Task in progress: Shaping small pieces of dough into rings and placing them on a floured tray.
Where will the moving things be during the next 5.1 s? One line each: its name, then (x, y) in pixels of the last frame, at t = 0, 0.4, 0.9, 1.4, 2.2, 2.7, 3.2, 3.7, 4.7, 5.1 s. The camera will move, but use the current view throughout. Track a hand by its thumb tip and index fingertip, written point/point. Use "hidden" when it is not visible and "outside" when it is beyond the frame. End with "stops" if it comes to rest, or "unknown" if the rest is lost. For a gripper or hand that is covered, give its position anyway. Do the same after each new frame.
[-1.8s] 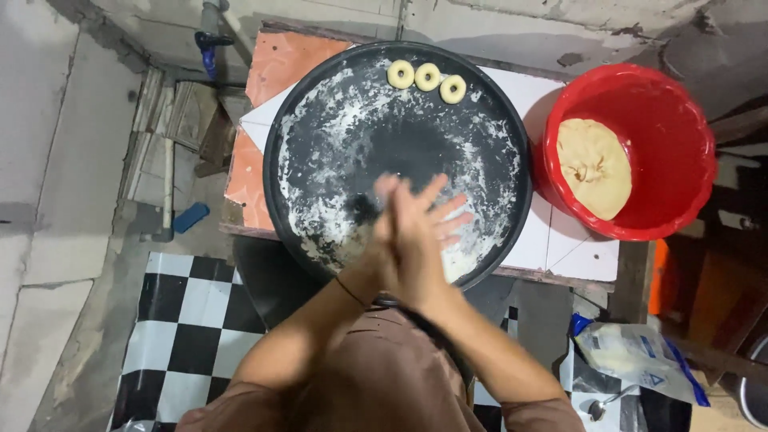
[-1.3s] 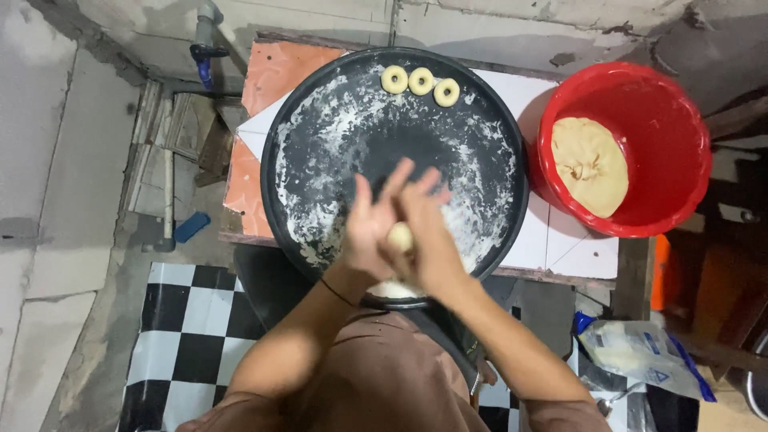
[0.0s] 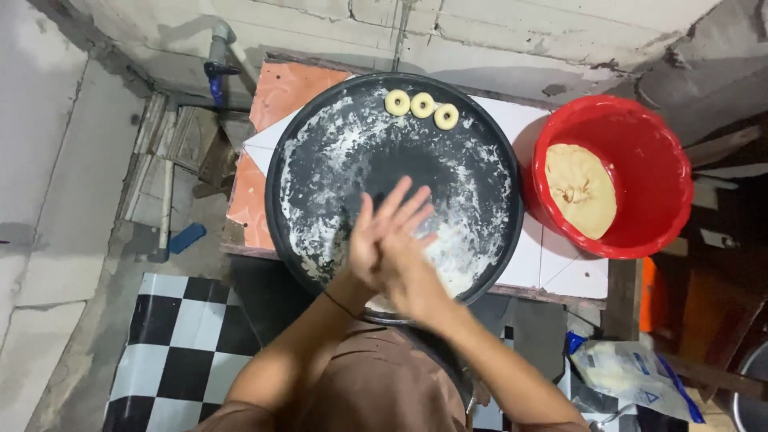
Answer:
small dough ball: hidden (386, 238) (346, 222) (349, 223) (356, 232) (352, 239) (350, 238) (336, 243) (359, 236) (386, 194)
left hand: (367, 187)/(411, 172) (371, 194)/(406, 201) (348, 194)/(363, 180) (348, 198)/(363, 189) (360, 210)/(372, 201) (358, 217)/(370, 207) (356, 216)/(366, 207) (339, 220)/(353, 211) (363, 210)/(378, 198) (378, 169)/(400, 152)
right hand: (415, 216)/(443, 167) (418, 224)/(410, 196) (396, 301)/(389, 271) (416, 308)/(405, 298) (453, 175)/(447, 172) (490, 123)/(483, 119) (425, 122)/(422, 116) (366, 81)/(361, 73) (469, 120)/(467, 118) (475, 178)/(469, 168)

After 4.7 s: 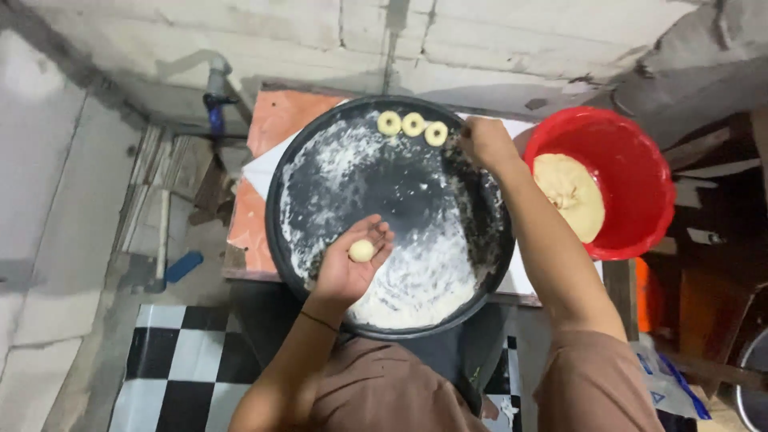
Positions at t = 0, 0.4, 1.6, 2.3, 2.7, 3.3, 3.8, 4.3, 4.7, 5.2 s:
small dough ball: (361, 251) (386, 208) (383, 272) hidden hidden (412, 253) (404, 259) (429, 227) (416, 225) (413, 230)
left hand: (365, 225)/(378, 213) (377, 185)/(398, 168) (331, 201)/(379, 178) (364, 204)/(417, 195) (373, 206)/(424, 191) (380, 202)/(433, 185) (350, 187)/(408, 169) (408, 219)/(424, 209) (421, 236)/(416, 203) (417, 233)/(413, 210)
right hand: (460, 134)/(458, 132) (469, 188)/(463, 179) (374, 278)/(367, 242) (392, 246)/(387, 213) (381, 271)/(373, 245) (392, 254)/(389, 225) (396, 282)/(380, 259) (422, 243)/(436, 212) (420, 238)/(424, 217) (419, 244)/(423, 220)

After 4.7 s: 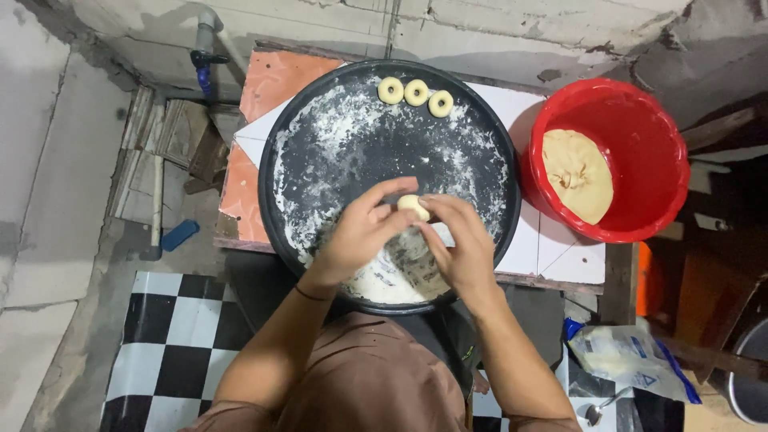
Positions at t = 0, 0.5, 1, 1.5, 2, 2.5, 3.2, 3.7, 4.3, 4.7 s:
small dough ball: (413, 208) (409, 213) (414, 215) (408, 208) (415, 214) (411, 221) (403, 224) (348, 208) hidden hidden
tiny dough scrap: hidden hidden hidden hidden hidden hidden (432, 228) (462, 185) (423, 176) (423, 176)
left hand: (417, 219)/(414, 184) (413, 216)/(410, 192) (405, 224)/(405, 207) (372, 194)/(373, 176) (391, 209)/(386, 187) (416, 231)/(411, 215) (416, 229)/(419, 225) (343, 186)/(358, 168) (367, 178)/(405, 165) (335, 221)/(351, 171)
right hand: (417, 221)/(422, 199) (415, 227)/(421, 202) (428, 222)/(432, 201) (438, 231)/(441, 211) (424, 217)/(431, 196) (425, 230)/(426, 207) (432, 233)/(423, 221) (459, 192)/(468, 171) (349, 209)/(339, 169) (341, 264)/(353, 201)

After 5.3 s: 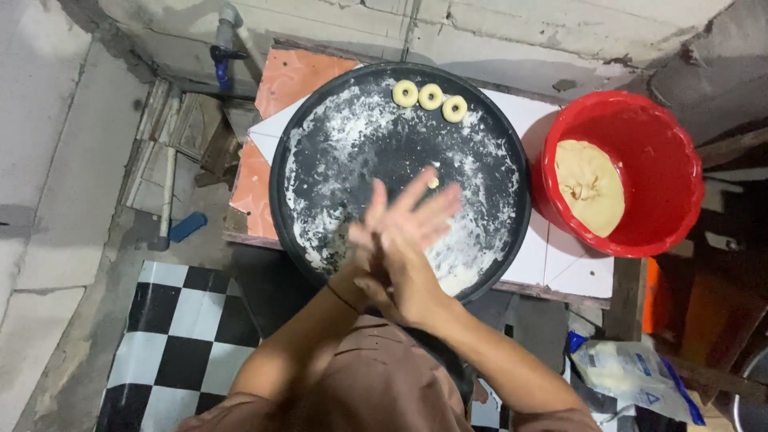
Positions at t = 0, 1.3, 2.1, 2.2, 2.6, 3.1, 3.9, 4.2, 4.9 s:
small dough ball: hidden (396, 230) (414, 228) (416, 227) (426, 227) (413, 220) (412, 224) (431, 198) (405, 235)
tiny dough scrap: (432, 182) (517, 171) hidden hidden hidden hidden hidden hidden hidden
left hand: (348, 233)/(387, 182) (403, 209)/(418, 177) (396, 187)/(450, 184) (384, 181)/(449, 183) (425, 225)/(434, 207) (422, 225)/(420, 200) (389, 218)/(391, 199) (424, 226)/(431, 200) (423, 241)/(417, 223)
right hand: (366, 263)/(353, 230) (521, 181)/(521, 175) (392, 243)/(398, 196) (359, 277)/(357, 228) (411, 240)/(422, 196) (420, 235)/(424, 204) (444, 238)/(442, 223) (431, 211)/(444, 183) (428, 236)/(414, 218)

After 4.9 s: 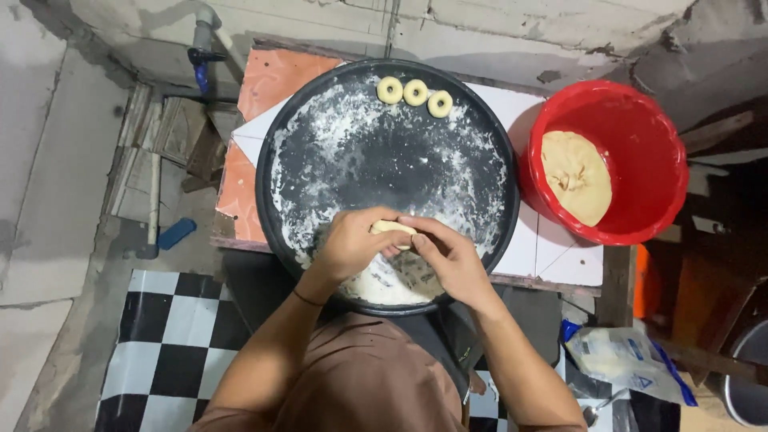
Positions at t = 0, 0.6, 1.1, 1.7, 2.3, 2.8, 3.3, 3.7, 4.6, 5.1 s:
small dough ball: (392, 232) (423, 219) (399, 232) (401, 217) (396, 235) (392, 253) hidden hidden hidden (403, 244)
left hand: (411, 236)/(405, 219) (385, 232)/(389, 191) (371, 221)/(375, 207) (387, 208)/(403, 187) (360, 178)/(415, 167) (345, 180)/(408, 159) (354, 184)/(417, 167) (328, 173)/(392, 152) (338, 181)/(408, 162) (360, 188)/(420, 172)
right hand: (416, 231)/(401, 213) (434, 226)/(432, 207) (438, 248)/(432, 232) (395, 236)/(407, 193) (353, 262)/(358, 208) (366, 259)/(372, 220) (359, 273)/(361, 242) (365, 253)/(361, 208) (362, 264)/(355, 238) (379, 243)/(413, 192)

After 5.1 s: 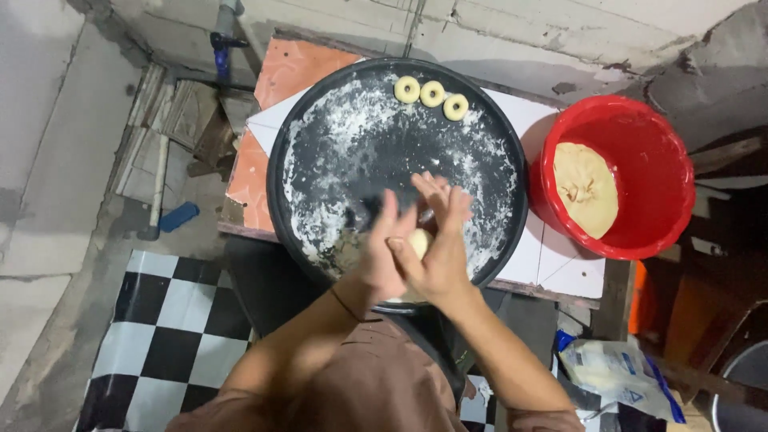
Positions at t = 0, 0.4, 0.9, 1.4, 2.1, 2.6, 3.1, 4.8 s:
left hand: (378, 186)/(437, 174) (386, 187)/(445, 175) (366, 170)/(428, 152) (402, 178)/(458, 177) (374, 174)/(430, 163) (371, 181)/(429, 164) (392, 187)/(443, 176) (383, 170)/(439, 164)
right hand: (392, 241)/(429, 193) (386, 253)/(459, 204) (385, 261)/(425, 207) (390, 244)/(405, 189) (374, 273)/(387, 210) (381, 260)/(414, 192) (394, 257)/(421, 193) (398, 273)/(411, 215)

